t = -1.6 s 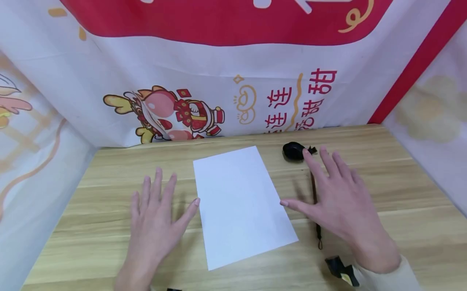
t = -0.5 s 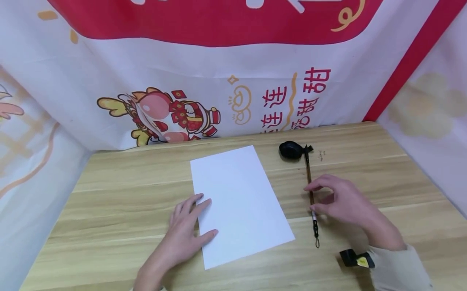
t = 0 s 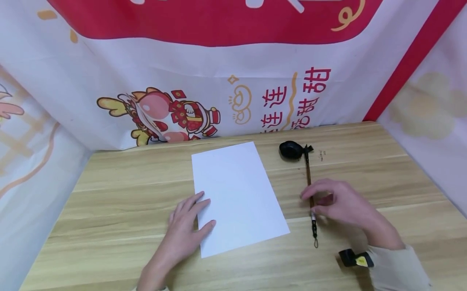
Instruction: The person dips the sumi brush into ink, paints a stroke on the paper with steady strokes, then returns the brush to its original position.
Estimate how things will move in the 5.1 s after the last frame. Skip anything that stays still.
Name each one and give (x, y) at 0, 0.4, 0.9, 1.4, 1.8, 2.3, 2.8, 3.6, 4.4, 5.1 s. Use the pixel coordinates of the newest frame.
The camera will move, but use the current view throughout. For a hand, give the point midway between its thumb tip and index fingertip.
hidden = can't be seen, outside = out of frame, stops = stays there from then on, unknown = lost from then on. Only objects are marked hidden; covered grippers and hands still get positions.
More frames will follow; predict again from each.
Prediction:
brown calligraphy brush: (311, 194) (310, 194) (309, 192) (307, 192) (308, 189) (312, 184) (312, 178) (312, 126) (313, 119) (317, 119)
right hand: (301, 204) (301, 202) (301, 203) (302, 206) (302, 201) (308, 191) (312, 182) (308, 121) (308, 112) (316, 109)

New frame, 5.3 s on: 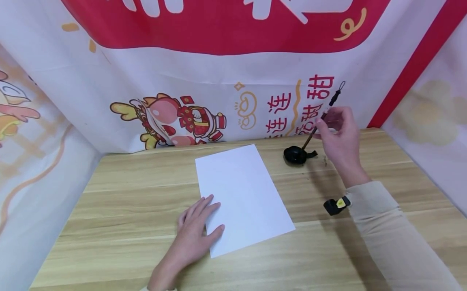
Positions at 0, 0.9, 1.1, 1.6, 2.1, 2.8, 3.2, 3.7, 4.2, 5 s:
right hand: (317, 115) (317, 113) (318, 112) (318, 112) (320, 108) (327, 108) (322, 110) (322, 109) (324, 105) (321, 108)

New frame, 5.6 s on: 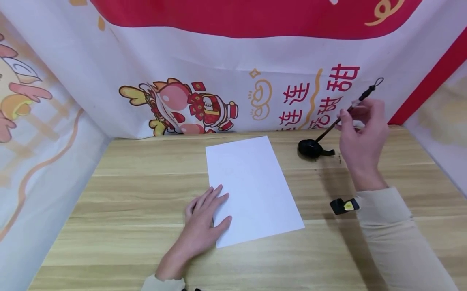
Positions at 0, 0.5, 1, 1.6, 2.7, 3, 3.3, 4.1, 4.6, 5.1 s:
brown calligraphy brush: (342, 116) (333, 116) (333, 115) (330, 115) (320, 115) (319, 115) (316, 118) (328, 113) (329, 112) (336, 111)
right hand: (344, 102) (334, 105) (333, 102) (329, 104) (316, 108) (315, 106) (313, 110) (325, 101) (328, 101) (336, 99)

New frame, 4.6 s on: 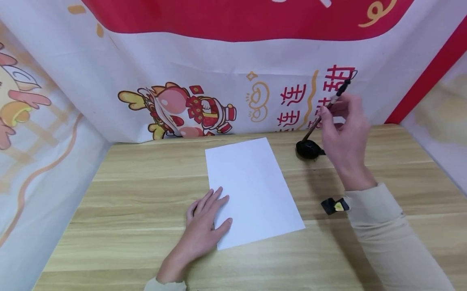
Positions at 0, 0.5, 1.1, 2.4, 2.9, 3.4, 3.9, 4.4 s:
brown calligraphy brush: (325, 112) (332, 111) (313, 121) (255, 152) (257, 153) (252, 156) (247, 159) (245, 161)
right hand: (324, 102) (331, 99) (314, 112) (257, 146) (260, 147) (253, 150) (248, 153) (245, 154)

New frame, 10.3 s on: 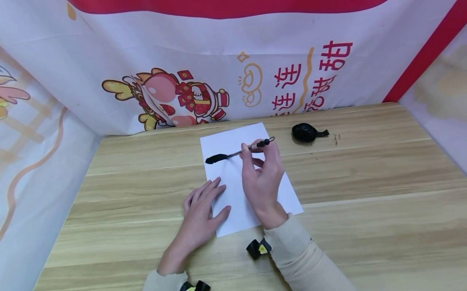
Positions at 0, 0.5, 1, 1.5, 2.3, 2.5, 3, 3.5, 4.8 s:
brown calligraphy brush: (244, 151) (248, 149) (252, 148) (259, 144) (266, 142) (268, 141) (272, 141) (277, 138) (283, 137)
right hand: (243, 144) (248, 143) (251, 141) (259, 136) (270, 135) (271, 134) (275, 133) (278, 131) (284, 129)

